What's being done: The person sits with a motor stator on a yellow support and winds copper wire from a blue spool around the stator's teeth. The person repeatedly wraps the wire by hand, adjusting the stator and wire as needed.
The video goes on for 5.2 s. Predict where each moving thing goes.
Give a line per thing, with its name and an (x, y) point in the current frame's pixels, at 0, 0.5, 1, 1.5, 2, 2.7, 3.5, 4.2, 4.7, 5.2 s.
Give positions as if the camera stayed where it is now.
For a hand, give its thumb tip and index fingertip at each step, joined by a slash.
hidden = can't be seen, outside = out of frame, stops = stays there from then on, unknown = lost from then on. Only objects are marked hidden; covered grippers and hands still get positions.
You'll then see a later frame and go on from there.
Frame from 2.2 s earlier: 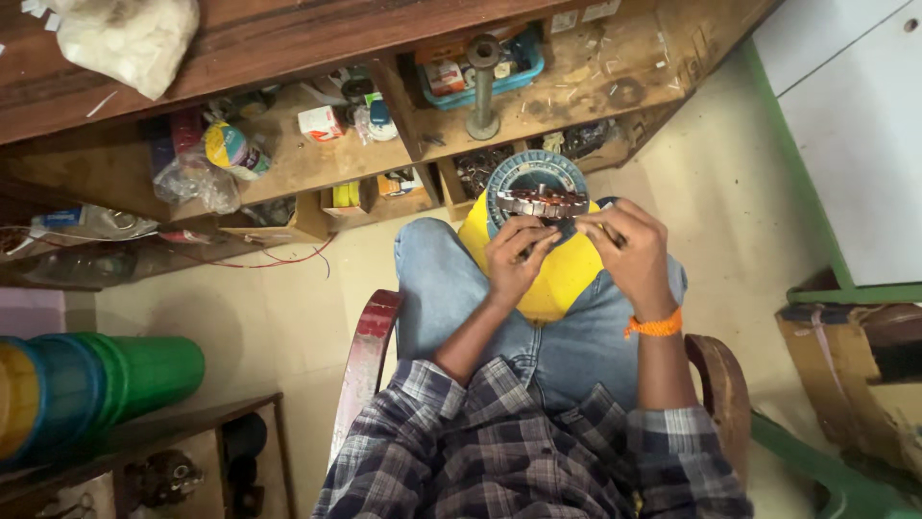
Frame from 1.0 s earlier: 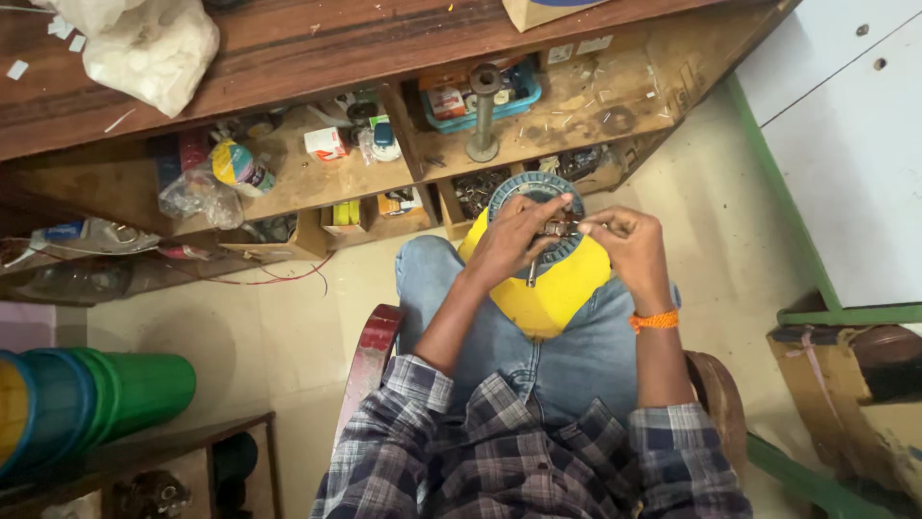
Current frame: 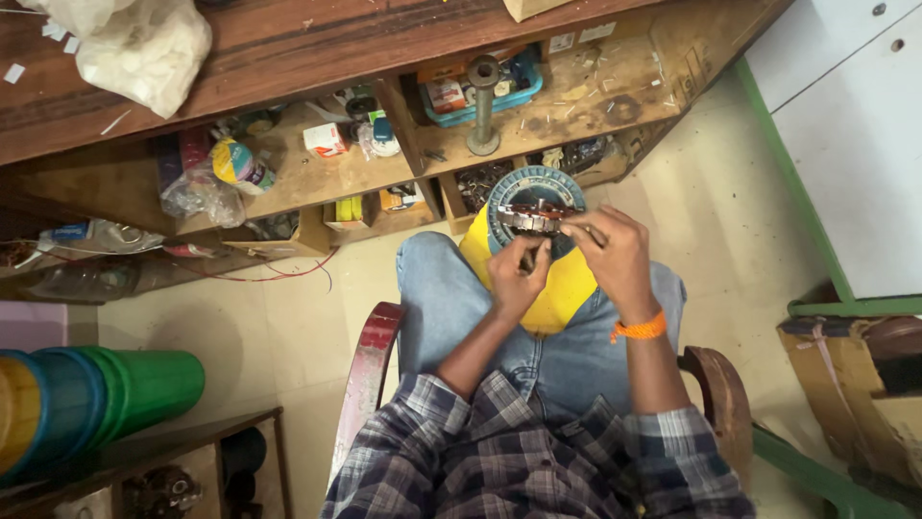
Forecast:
thin wire-guide tube: (592, 234) (589, 202) (597, 228) (577, 272) (594, 228) (605, 214) (582, 279) (582, 203) (612, 208) (590, 250)
left hand: (547, 244)/(542, 245) (547, 234)/(544, 242) (556, 241)/(560, 190) (543, 256)/(564, 236) (547, 240)/(542, 244) (566, 239)/(560, 189) (550, 257)/(560, 244) (546, 236)/(544, 243) (566, 240)/(563, 197) (554, 242)/(570, 208)
right hand: (569, 228)/(573, 222) (566, 204)/(569, 201) (577, 231)/(581, 230) (555, 266)/(558, 261) (570, 224)/(576, 219) (586, 213)/(588, 213) (559, 270)/(564, 266) (560, 206)/(561, 200) (589, 208)/(593, 207) (566, 248)/(569, 243)

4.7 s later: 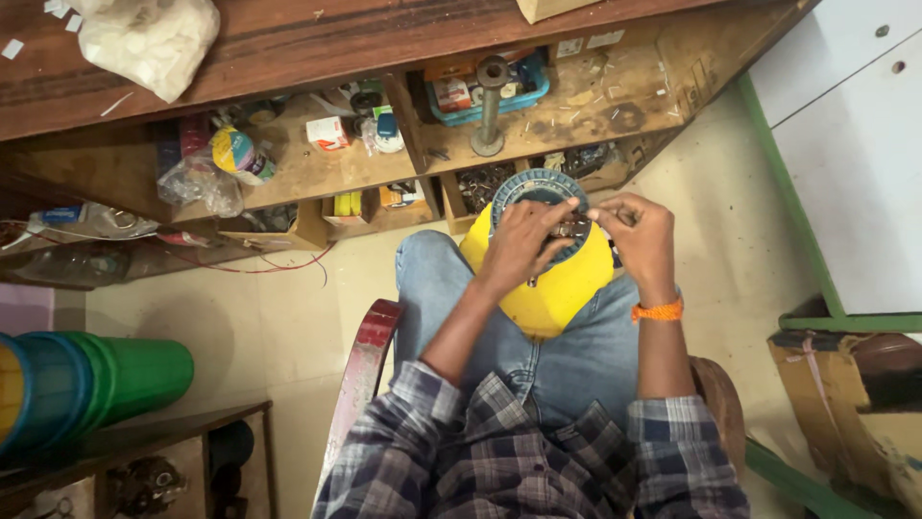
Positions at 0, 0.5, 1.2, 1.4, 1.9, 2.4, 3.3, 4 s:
thin wire-guide tube: (614, 215) (590, 256) (612, 276) (599, 240) (584, 215) (602, 213) (573, 259) (616, 270)
left hand: (567, 245)/(567, 202) (555, 246)/(573, 213) (556, 257)/(550, 256) (550, 255)/(545, 250) (549, 245)/(545, 248) (565, 246)/(558, 218) (548, 245)/(567, 225) (554, 249)/(556, 242)
right hand: (591, 214)/(595, 213) (566, 253)/(570, 248) (591, 274)/(593, 269) (573, 237)/(579, 229) (563, 211)/(566, 207) (582, 210)/(585, 209) (556, 254)/(560, 250) (594, 268)/(597, 262)

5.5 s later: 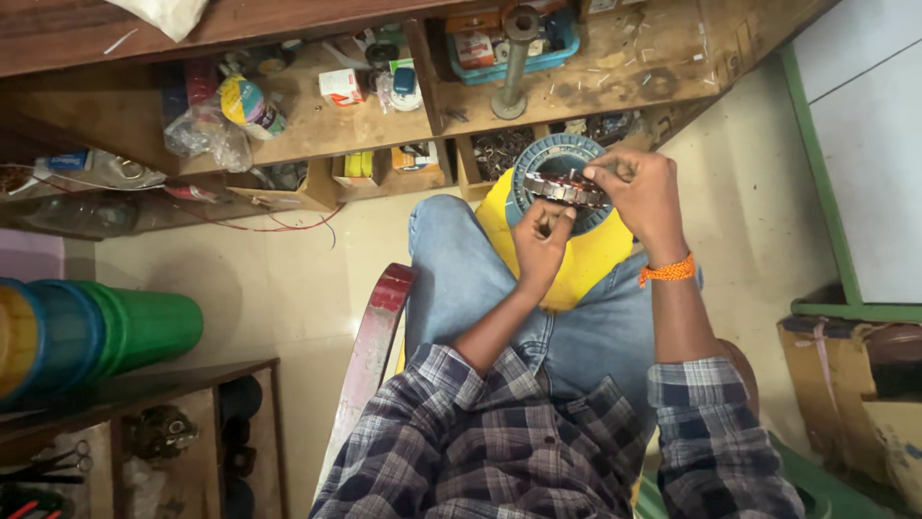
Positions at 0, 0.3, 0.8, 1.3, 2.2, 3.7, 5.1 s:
thin wire-guide tube: (614, 170) (613, 161) (644, 197) (609, 225) (605, 249) (625, 174) (640, 248)
left hand: (570, 211)/(566, 220) (574, 207)/(570, 215) (591, 219)/(600, 158) (575, 219)/(599, 166) (556, 226)/(577, 212) (572, 213)/(568, 212) (570, 225)/(571, 219)
right hand: (592, 171)/(597, 168) (594, 163)/(599, 159) (620, 196)/(623, 194) (586, 225)/(592, 221) (584, 243)/(587, 236) (602, 172)/(608, 172) (615, 242)/(618, 239)

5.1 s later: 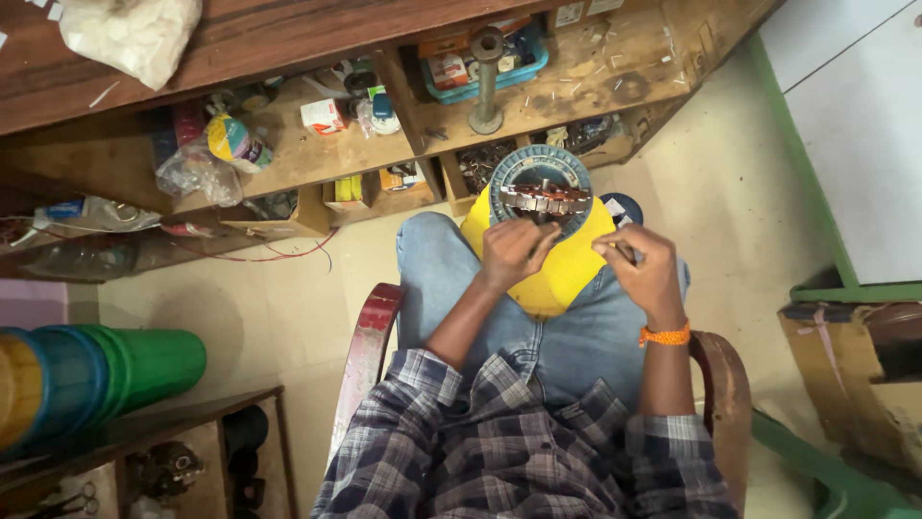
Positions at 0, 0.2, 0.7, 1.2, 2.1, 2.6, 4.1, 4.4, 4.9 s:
thin wire-guide tube: (622, 249) (603, 210) (597, 180) (607, 216) (596, 230) (578, 233) (620, 186) (626, 208) (589, 236)
left hand: (552, 232)/(552, 227) (551, 226)/(548, 226) (550, 216)/(547, 221) (567, 226)/(573, 166) (558, 222)/(568, 174) (546, 219)/(571, 193) (557, 219)/(551, 221) (569, 223)/(573, 175) (558, 222)/(574, 197)
right hand: (598, 245)/(600, 242) (581, 208)/(583, 203) (574, 182)/(577, 177) (585, 219)/(590, 214) (572, 227)/(578, 219) (561, 227)/(564, 221) (595, 185)/(597, 181) (604, 213)/(603, 208) (568, 229)/(568, 220)

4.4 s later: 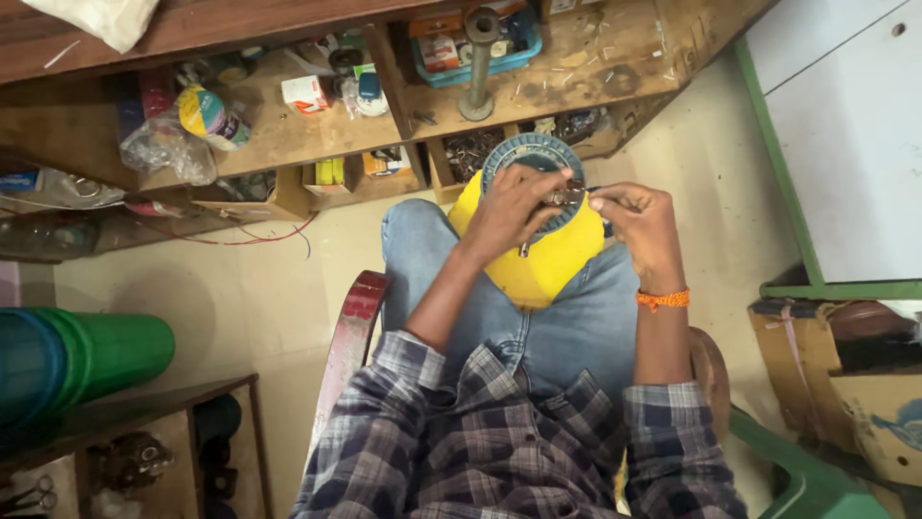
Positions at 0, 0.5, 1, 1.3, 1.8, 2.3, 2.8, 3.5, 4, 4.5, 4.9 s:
copper-wound motor stator: (549, 195) (544, 194) (535, 190) (527, 189) (542, 192) (545, 197) (537, 192) (535, 189) (544, 198) (546, 197) (536, 191)
thin wire-guide tube: (615, 202) (578, 228) (598, 248) (578, 191) (600, 179) (588, 222) (585, 251) (585, 170) (593, 206) (578, 226) (585, 249)
left hand: (559, 214)/(566, 166) (548, 213)/(565, 188) (548, 224)/(541, 224) (536, 210)/(531, 212) (550, 213)/(545, 190) (551, 216)/(557, 176) (547, 226)/(551, 216) (544, 209)/(538, 212) (555, 217)/(563, 162) (546, 214)/(568, 182) (540, 230)/(550, 217)
right hand: (593, 206)/(592, 200) (557, 221)/(557, 212) (573, 238)/(576, 231) (555, 185)/(558, 178) (574, 179)/(575, 178) (564, 220)/(569, 212) (564, 242)/(567, 237) (563, 169)/(567, 167) (572, 204)/(575, 203) (558, 223)/(562, 218) (566, 246)/(571, 244)

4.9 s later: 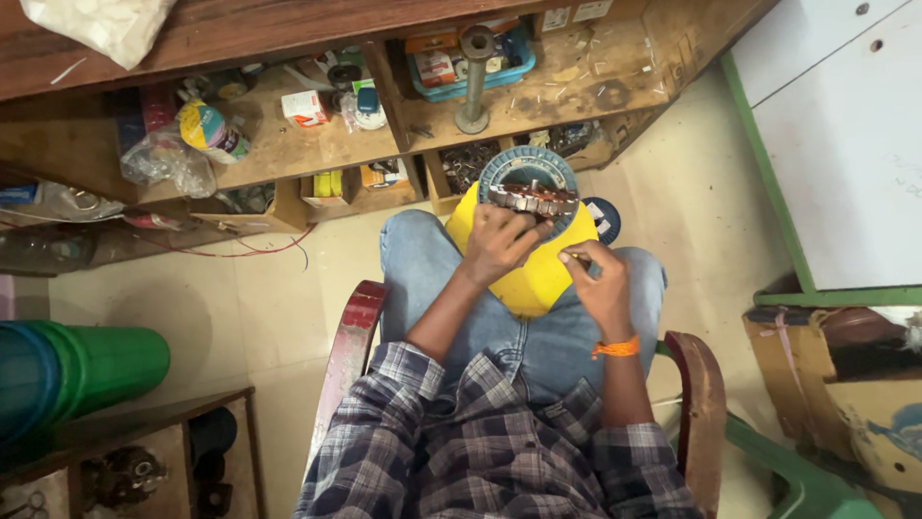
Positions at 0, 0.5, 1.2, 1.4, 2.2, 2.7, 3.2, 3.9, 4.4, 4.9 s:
thin wire-guide tube: (581, 258) (575, 190) (601, 200) (595, 213) (576, 256) (563, 206) (582, 190) (572, 233) (558, 259) (571, 218)
left hand: (536, 240)/(546, 227) (537, 222)/(533, 226) (546, 225)/(541, 202) (554, 225)/(562, 172) (535, 230)/(541, 222) (527, 226)/(524, 228) (545, 228)/(539, 207) (545, 230)/(554, 189) (527, 235)/(540, 223) (528, 230)/(525, 230)
right hand: (562, 255)/(567, 253) (552, 188)/(558, 184) (576, 197)/(580, 199) (573, 215)/(576, 214) (557, 249)/(560, 244) (540, 201)/(548, 195) (562, 188)/(567, 185) (556, 226)/(561, 224) (540, 252)/(544, 250) (551, 217)/(556, 211)

